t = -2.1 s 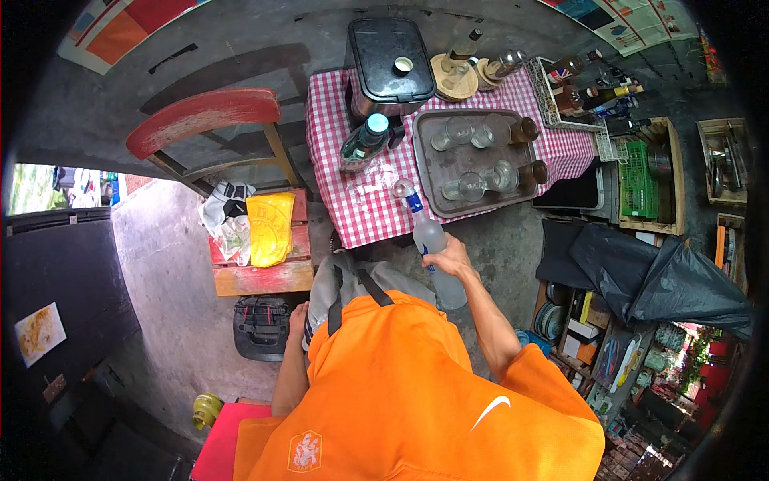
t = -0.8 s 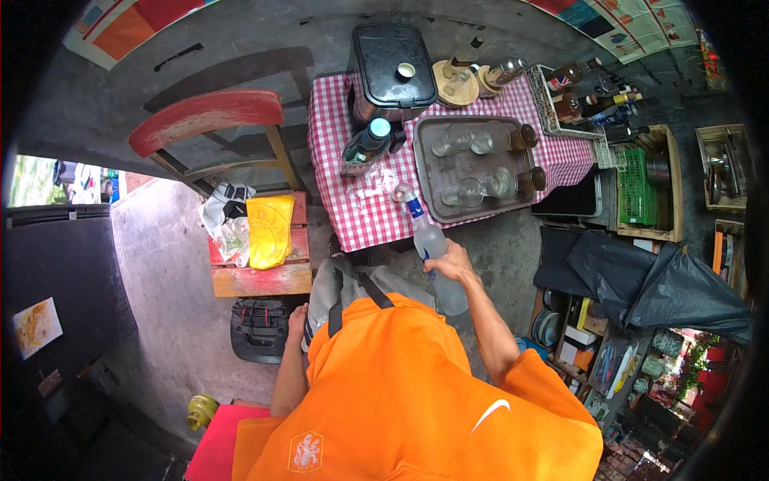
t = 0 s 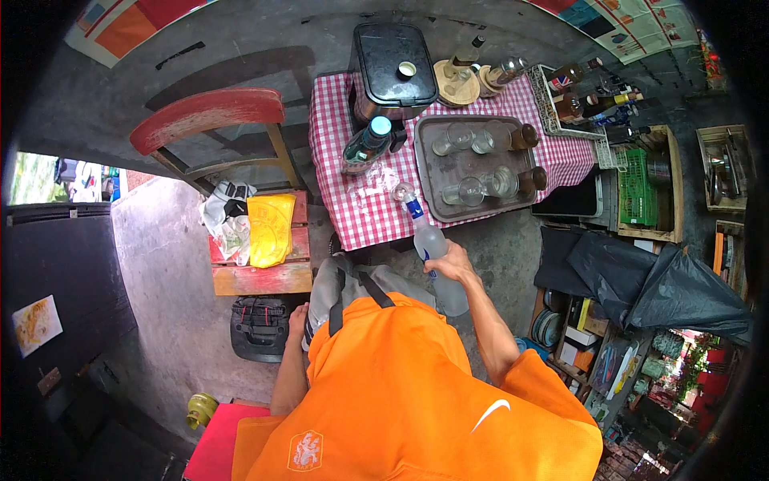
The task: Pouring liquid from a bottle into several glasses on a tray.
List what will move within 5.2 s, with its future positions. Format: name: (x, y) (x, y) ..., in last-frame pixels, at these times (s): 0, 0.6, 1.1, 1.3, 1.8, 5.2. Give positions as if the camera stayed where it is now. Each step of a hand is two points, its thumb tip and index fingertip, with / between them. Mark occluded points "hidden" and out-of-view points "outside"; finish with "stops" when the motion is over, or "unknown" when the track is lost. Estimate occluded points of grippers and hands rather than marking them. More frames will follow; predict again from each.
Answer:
frosted bottle with blue neck label: (434, 251) (434, 251) (435, 251) (435, 250) (436, 251) (443, 235)

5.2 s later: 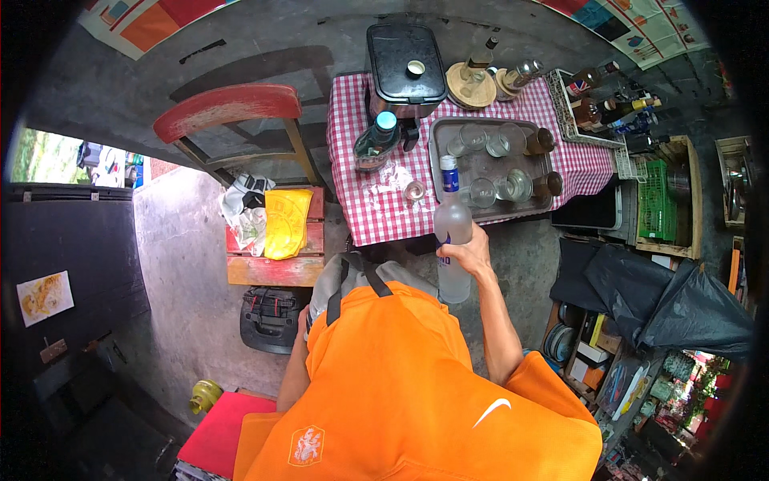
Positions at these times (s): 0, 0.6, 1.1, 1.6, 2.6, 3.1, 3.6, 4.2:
frosted bottle with blue neck label: (453, 236) (453, 244) (453, 243) (459, 231) (383, 185) (386, 194) stops
right hand: (443, 250)/(451, 225) (445, 256)/(453, 237) (444, 258)/(451, 237) (440, 245)/(460, 218) (369, 197)/(400, 173) (367, 208)/(402, 181) (411, 212)/(443, 186) (406, 204)/(416, 184)

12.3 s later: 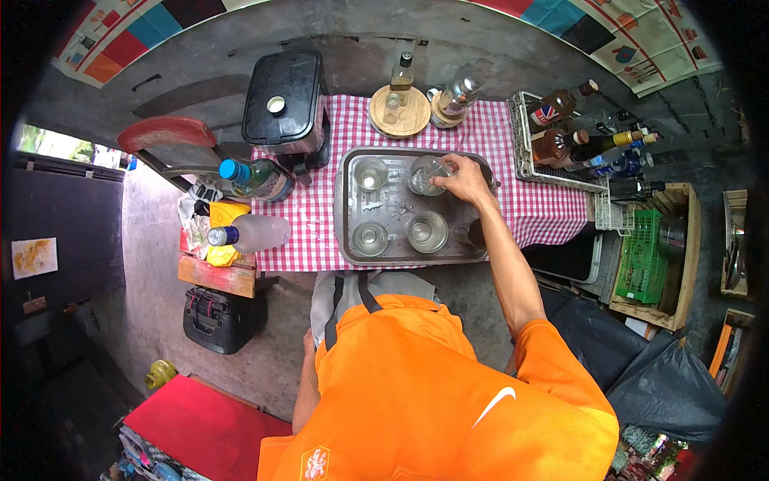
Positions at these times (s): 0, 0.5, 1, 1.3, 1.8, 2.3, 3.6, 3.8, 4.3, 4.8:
frosted bottle with blue neck label: (254, 233) (254, 233) (254, 233) (254, 233) (254, 233) (254, 233) (254, 233) (254, 233) (258, 232) (243, 288)
small clear shot glass: (442, 171) (444, 171) (467, 157) (451, 168) (426, 239) (329, 231) (312, 232) stops
right hand: (432, 182)/(443, 160) (444, 184)/(451, 160) (474, 170)/(472, 142) (459, 179)/(458, 154) (408, 247)/(430, 229) (326, 239)/(343, 221) (288, 302)/(295, 277) (261, 262)/(307, 237) (264, 230)/(291, 207) (267, 291)/(293, 254)

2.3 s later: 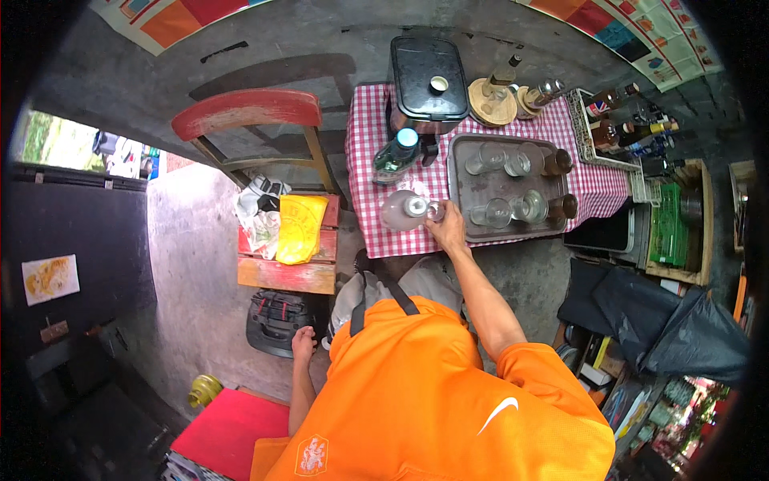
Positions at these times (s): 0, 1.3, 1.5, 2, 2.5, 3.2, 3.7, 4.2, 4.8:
frosted bottle with blue neck label: (404, 210) (404, 210) (404, 210) (401, 208) (433, 259) (458, 276) (450, 271) (453, 270) (457, 269)
left hand: (311, 327)/(313, 327) (358, 303)/(361, 277) (308, 291)/(310, 281) (297, 342)/(302, 348) (282, 312)/(295, 316) (302, 306)/(310, 314) (295, 271)/(306, 279) stops
right hand: (427, 221)/(442, 203) (447, 276)/(434, 254) (390, 244)/(432, 215) (383, 211)/(413, 185) (422, 268)/(447, 226) (447, 287)/(460, 267) (439, 286)/(454, 268) (444, 285)/(458, 266) (448, 283)/(460, 262)

